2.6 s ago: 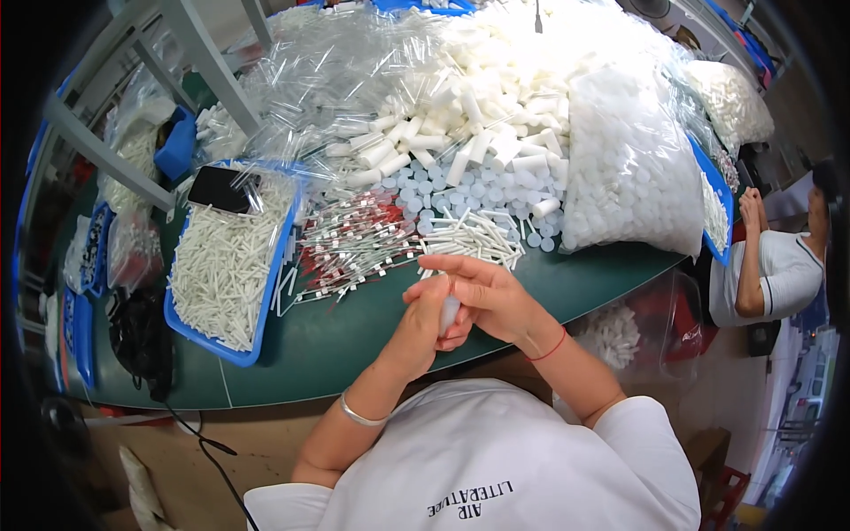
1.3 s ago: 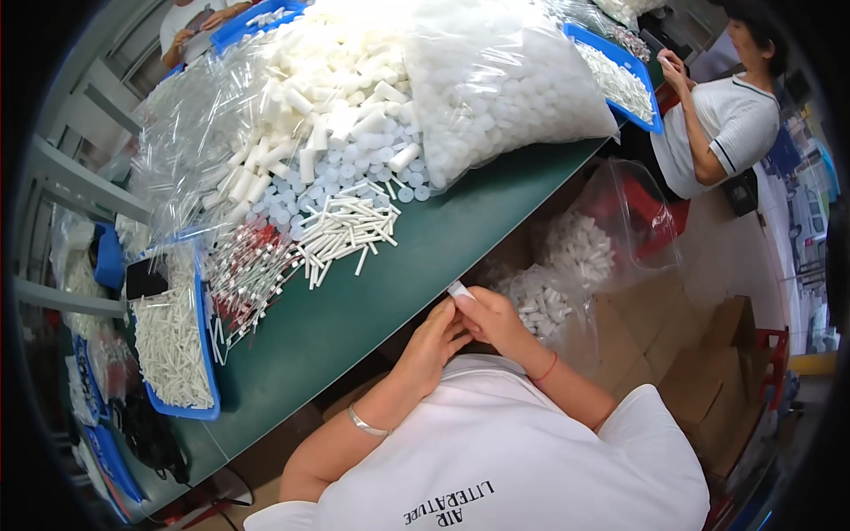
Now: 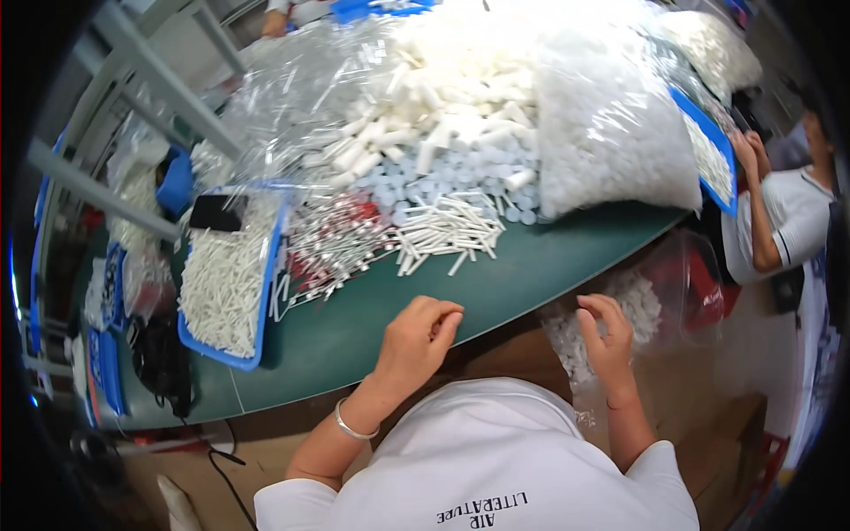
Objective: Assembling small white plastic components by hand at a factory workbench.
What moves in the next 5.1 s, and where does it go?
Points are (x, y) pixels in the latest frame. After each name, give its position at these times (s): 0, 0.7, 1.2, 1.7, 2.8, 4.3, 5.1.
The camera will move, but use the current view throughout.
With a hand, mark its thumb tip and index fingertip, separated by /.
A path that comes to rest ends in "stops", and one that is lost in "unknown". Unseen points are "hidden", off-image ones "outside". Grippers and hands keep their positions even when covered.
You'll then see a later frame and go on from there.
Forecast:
small pile of thin white sticks: (449, 228) (449, 228) (449, 228) (449, 228) (448, 229) (358, 270) (339, 268)
pile of red-tipped metal pins: (335, 239) (330, 234) (335, 224) (342, 224) (342, 224) (348, 219) (339, 220)
left hand: (457, 319)/(457, 312) (344, 280)/(342, 266) (352, 258)/(350, 246) (281, 278)/(271, 266) (459, 278)/(451, 248) (330, 268)/(344, 244) (313, 308)/(318, 291)
right hand: (578, 315)/(581, 301) (362, 241)/(363, 237) (372, 208)/(370, 199) (396, 191)/(392, 184) (457, 201)/(453, 196) (405, 332)/(395, 328) (407, 355)/(397, 354)

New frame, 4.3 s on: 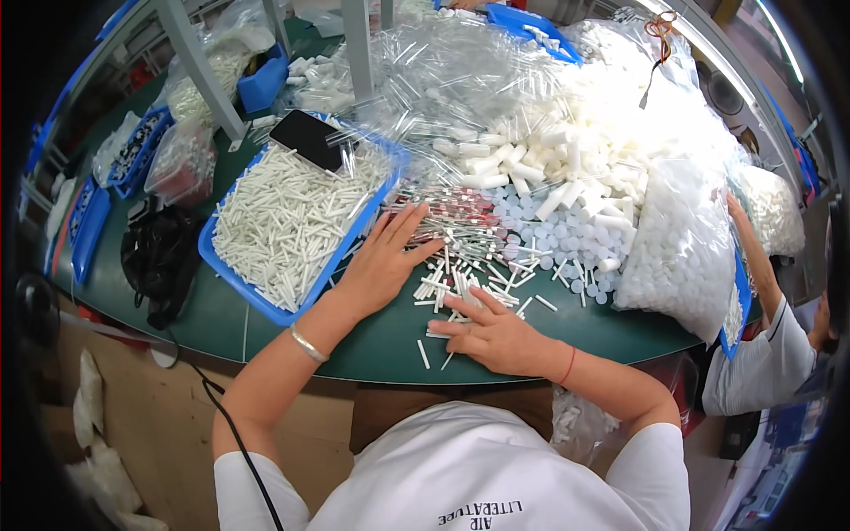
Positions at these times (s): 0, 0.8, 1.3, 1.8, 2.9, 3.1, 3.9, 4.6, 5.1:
thin white stick: hidden hidden hidden (440, 313) (508, 308) (546, 299) (598, 284) (592, 291) (583, 287)
red-tipped metal pin: hidden hidden hidden hidden (510, 311) (540, 288) (576, 279) (567, 286) (563, 284)
round translucent cap: hidden hidden hidden hidden hidden (542, 258) (545, 274) (544, 282) (556, 283)
left hand: (411, 258)/(436, 242) (387, 292)/(407, 281) (411, 352)/(422, 338) (425, 330)/(427, 322) (496, 317)/(501, 306) (535, 272)/(542, 257) (544, 282)/(547, 262) (538, 283)/(544, 268) (552, 291)/(553, 275)
right hand: (464, 352)/(455, 344) (460, 374)/(452, 370) (472, 322)/(465, 315) (472, 341)/(462, 335) (507, 321)/(508, 299) (555, 297)/(560, 291) (579, 284)/(580, 273) (574, 290)/(577, 281) (567, 287)/(564, 280)

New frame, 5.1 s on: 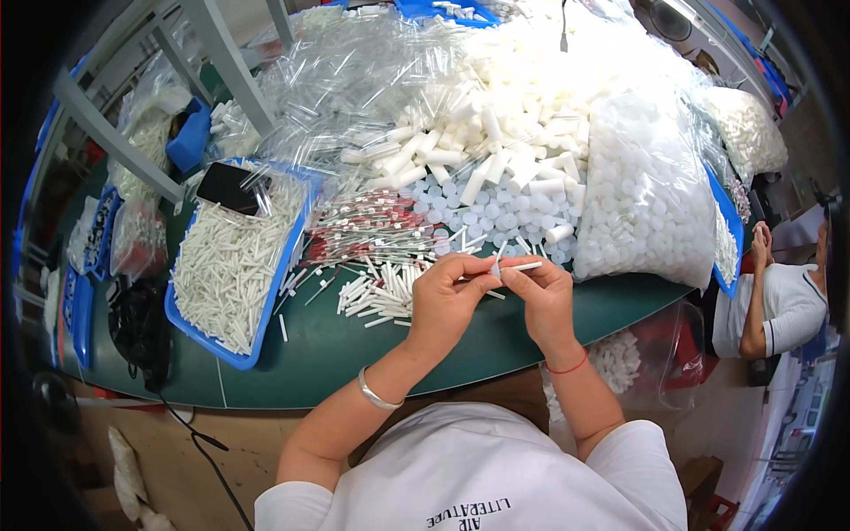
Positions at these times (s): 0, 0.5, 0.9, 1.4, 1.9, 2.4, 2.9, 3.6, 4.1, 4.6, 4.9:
thin white stick: (526, 267) (568, 238) (501, 236) (493, 266) hidden hidden hidden hidden hidden hidden hidden
red-tipped metal pin: (502, 269) (528, 242) hidden hidden hidden hidden hidden hidden hidden hidden hidden
round translucent cap: (494, 269) (536, 242) hidden hidden hidden hidden hidden hidden hidden hidden (477, 325)
thick white cylinder: hidden hidden (480, 251) (472, 282) (491, 262) (515, 223) (504, 234) (476, 311) (471, 321) (464, 338) (469, 347)
clear plastic tube: hidden hidden hidden hidden hidden hidden (474, 233) (473, 313) (471, 321) (464, 338) (469, 347)
left hand: (491, 280)/(490, 262) (478, 197)/(466, 174) (493, 259)/(484, 238) (472, 274)/(477, 267) (489, 249)/(482, 226) (469, 180)/(469, 160) (480, 244)/(484, 223) (476, 289)/(481, 315) (464, 305)/(470, 338) (462, 306)/(469, 344) (466, 304)/(484, 341)
right hand: (507, 271)/(503, 264) (544, 240)/(539, 235) (508, 249)/(509, 234) (508, 273)/(505, 262) (496, 269)/(493, 247) (513, 237)/(518, 218) (512, 245)/(508, 223) (484, 318)/(472, 270) (466, 330)/(441, 304) (476, 319)/(441, 299) (476, 371)/(484, 310)

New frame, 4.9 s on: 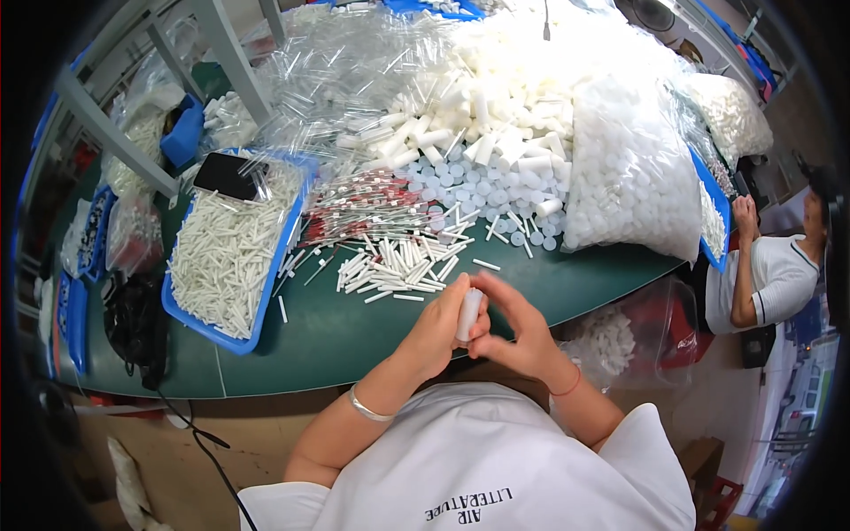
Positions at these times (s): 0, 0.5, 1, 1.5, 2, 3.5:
round translucent cap: (474, 293) (529, 345) hidden hidden hidden hidden
thick white cylinder: (467, 316) (523, 364) hidden hidden hidden hidden
clear plastic tube: (467, 316) (523, 364) hidden hidden hidden hidden
thin white stick: hidden hidden hidden hidden (412, 287) (423, 268)
red-tipped metal pin: hidden hidden hidden hidden (408, 203) (428, 261)
left hand: (462, 273)/(481, 309) (516, 326)/(537, 360) (425, 306)/(430, 295) (407, 306)/(410, 291) (406, 287)/(401, 278) (420, 280)/(423, 272)
right hand: (476, 338)/(479, 278) (522, 382)/(539, 334) (572, 377)/(576, 365) (386, 210)/(386, 203) (395, 203)/(395, 200) (439, 261)/(434, 250)

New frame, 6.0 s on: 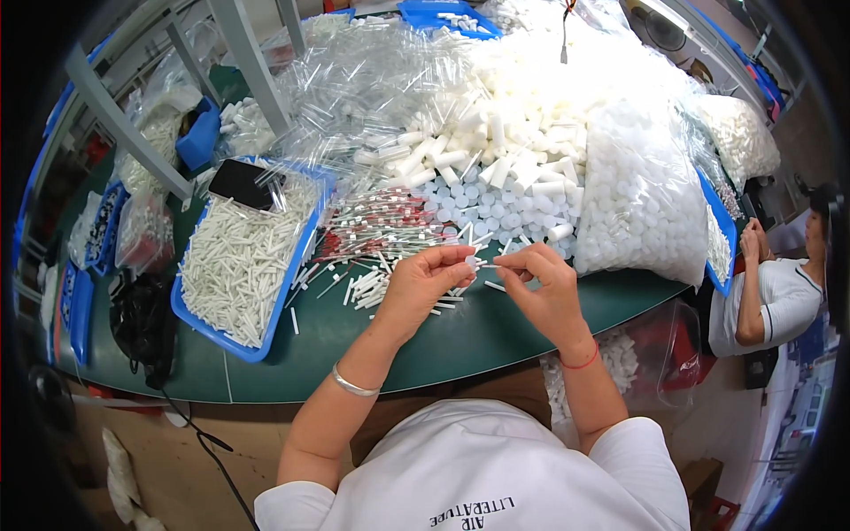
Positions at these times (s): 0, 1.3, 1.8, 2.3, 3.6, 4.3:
thin white stick: (495, 267) (532, 222) hidden hidden hidden hidden
red-tipped metal pin: (482, 265) (499, 220) (492, 228) hidden hidden hidden
round translucent cap: (470, 264) (505, 219) hidden hidden hidden hidden
thick white cylinder: hidden hidden (463, 231) (468, 260) (498, 233) (491, 240)
left hand: (467, 267)/(472, 252) (442, 169)/(446, 162) (463, 240)/(461, 227) (471, 272)/(474, 259) (480, 173)/(474, 160) (474, 244)/(472, 231)
right hand: (503, 270)/(503, 260) (511, 218)/(512, 218) (502, 231)/(496, 223) (486, 264)/(488, 255) (500, 247)/(505, 227) (497, 254)/(495, 226)

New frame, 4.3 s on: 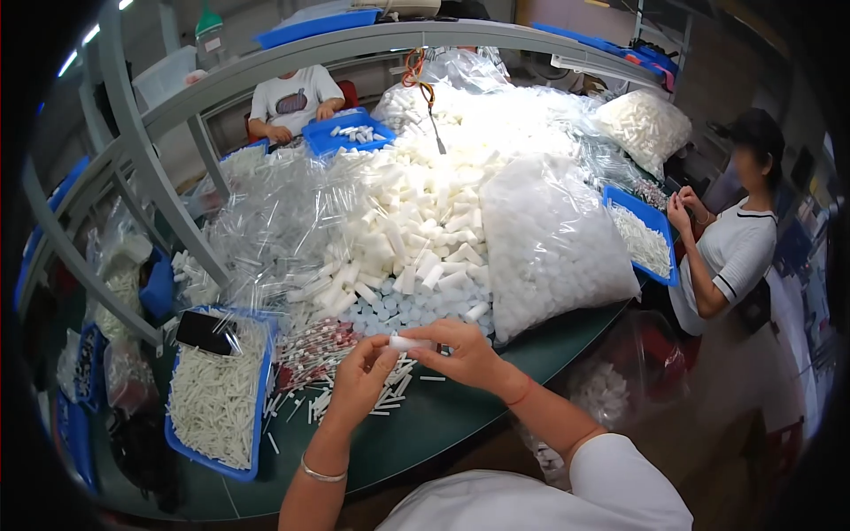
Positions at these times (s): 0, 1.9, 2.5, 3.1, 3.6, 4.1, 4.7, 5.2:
round translucent cap: hidden (406, 416) (445, 431) (492, 432) (485, 429) (481, 434) hidden hidden
thick white cylinder: (409, 344) (404, 428) (451, 444) (503, 440) (493, 437) (487, 448) (540, 455) hidden
clear plastic tube: (394, 344) (404, 428) (451, 444) (503, 440) (493, 437) (487, 448) (540, 455) hidden
left hand: (395, 352)/(394, 340) (393, 400)/(414, 427) (425, 415)/(458, 436) (484, 443)/(501, 430) (476, 440)/(490, 430) (477, 433)/(493, 435) (516, 462)/(516, 458) (383, 423)/(387, 409)
right hand: (416, 355)/(407, 333) (406, 401)/(379, 405) (484, 417)/(474, 395) (495, 448)/(494, 440) (487, 439)/(483, 435) (498, 459)/(504, 442) (533, 470)/(541, 440) (524, 411)/(524, 408)

